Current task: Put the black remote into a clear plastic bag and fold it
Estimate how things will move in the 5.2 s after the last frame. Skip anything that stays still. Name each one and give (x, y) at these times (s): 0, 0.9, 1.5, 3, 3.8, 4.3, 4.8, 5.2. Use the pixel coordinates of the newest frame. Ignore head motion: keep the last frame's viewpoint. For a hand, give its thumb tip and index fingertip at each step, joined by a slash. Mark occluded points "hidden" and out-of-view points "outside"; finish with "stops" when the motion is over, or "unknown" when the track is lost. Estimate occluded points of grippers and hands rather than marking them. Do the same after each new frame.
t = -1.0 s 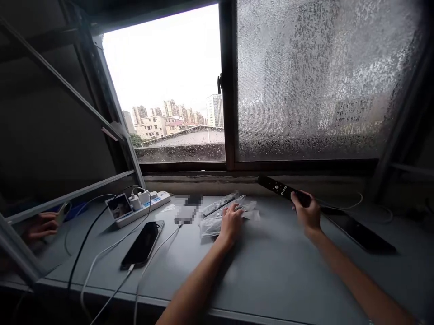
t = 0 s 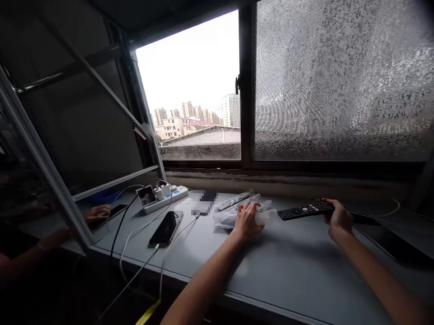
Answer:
black remote control: (306, 211) (306, 212) (308, 211) (289, 211) (272, 222) (277, 218) (278, 207) (269, 210)
clear plastic bag: (244, 218) (245, 215) (246, 216) (238, 226) (234, 226) (242, 224) (256, 212) (261, 212)
left hand: (261, 223)/(261, 207) (257, 213)/(266, 211) (267, 213)/(267, 211) (275, 226)/(267, 219) (270, 225)/(269, 218) (277, 225)/(270, 211) (269, 218)/(262, 205) (272, 219)/(265, 206)
right hand: (327, 200)/(323, 200) (329, 199)/(323, 200) (333, 199)/(327, 199) (312, 193)/(303, 197) (277, 211)/(271, 212) (280, 209)/(273, 205) (302, 195)/(288, 193) (293, 200)/(282, 195)

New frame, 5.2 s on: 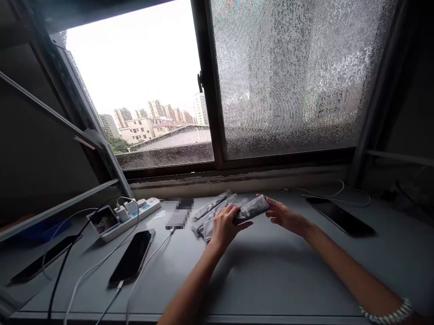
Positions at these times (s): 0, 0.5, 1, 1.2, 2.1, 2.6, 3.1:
black remote control: (247, 210) (234, 229) (223, 236) (220, 238) (229, 231) (226, 225) (226, 225)
clear plastic bag: (239, 215) (243, 227) (231, 232) (227, 234) (236, 227) (232, 223) (232, 223)
left hand: (250, 222)/(242, 210) (258, 232)/(252, 214) (255, 228)/(253, 216) (255, 229)/(252, 224) (261, 222)/(253, 207) (239, 215)/(217, 201) (245, 218)/(235, 201)
right hand: (266, 200)/(257, 196) (254, 219)/(248, 216) (253, 216)/(249, 206) (258, 212)/(251, 203) (267, 205)/(263, 199) (260, 209)/(256, 204) (258, 206)/(252, 206)

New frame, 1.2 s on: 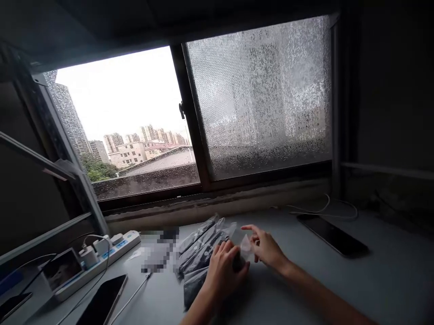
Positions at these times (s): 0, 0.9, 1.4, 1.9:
black remote control: (210, 277) (221, 266) (218, 259) (218, 259)
clear plastic bag: (218, 271) (228, 260) (224, 256) (224, 256)
left hand: (246, 264)/(243, 257) (253, 252)/(243, 234) (229, 246)/(206, 230) (235, 249)/(225, 229)
right hand: (248, 241)/(241, 230) (257, 232)/(253, 223) (249, 238)/(245, 231) (247, 234)/(241, 235)

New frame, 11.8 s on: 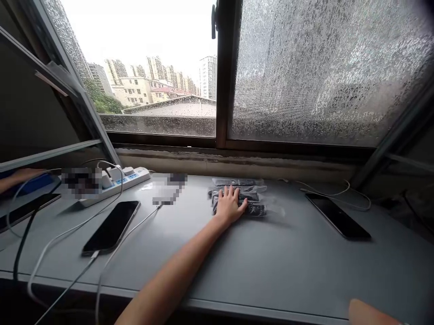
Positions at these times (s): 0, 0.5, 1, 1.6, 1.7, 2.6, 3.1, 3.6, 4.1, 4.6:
left hand: (246, 199)/(239, 189) (247, 200)/(239, 190) (246, 200)/(239, 190) (236, 197)/(229, 187) (236, 196)/(229, 187) (249, 204)/(243, 189) (254, 221)/(247, 190) stops

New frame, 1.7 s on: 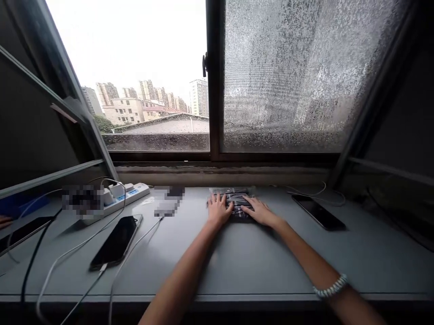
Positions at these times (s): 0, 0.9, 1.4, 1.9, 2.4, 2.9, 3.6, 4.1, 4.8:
left hand: (232, 203)/(226, 195) (244, 208)/(238, 196) (250, 223)/(242, 196) (249, 223)/(240, 197) (249, 221)/(241, 197) (248, 224)/(240, 197) (240, 205)/(230, 195) (243, 202)/(231, 195) (245, 199)/(234, 191)
right hand: (242, 206)/(243, 197) (242, 207)/(243, 197) (245, 204)/(243, 197) (245, 206)/(243, 198) (245, 205)/(243, 196) (242, 210)/(241, 196) (243, 212)/(241, 199) (244, 212)/(241, 200) (246, 219)/(243, 198)

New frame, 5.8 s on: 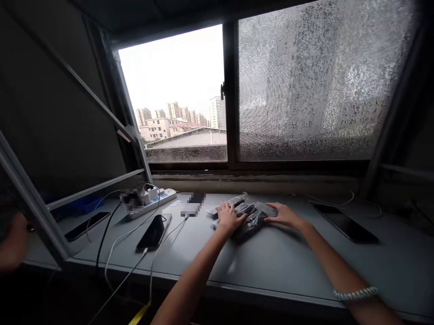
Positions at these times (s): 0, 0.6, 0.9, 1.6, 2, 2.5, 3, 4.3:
black remote control: (250, 226) (247, 222) (255, 218) (257, 219) (258, 218) (259, 217) (258, 217) (248, 208)
clear plastic bag: (254, 223) (251, 220) (258, 217) (264, 217) (265, 216) (266, 215) (267, 215) (256, 205)
pile of bagged remotes: (231, 210) (229, 202) (228, 201) (228, 206) stops
left hand: (247, 214)/(233, 206) (238, 199)/(223, 194) (232, 199)/(223, 194) (270, 225)/(266, 215) (265, 220)/(264, 216) (262, 216)/(261, 215) (265, 225)/(256, 215) (254, 213)/(249, 202)
right hand: (265, 219)/(264, 204) (260, 213)/(259, 204) (267, 206)/(264, 201) (282, 206)/(282, 204) (279, 206)/(282, 208) (281, 207)/(280, 201) (285, 201)/(285, 195) (270, 202)/(269, 201)

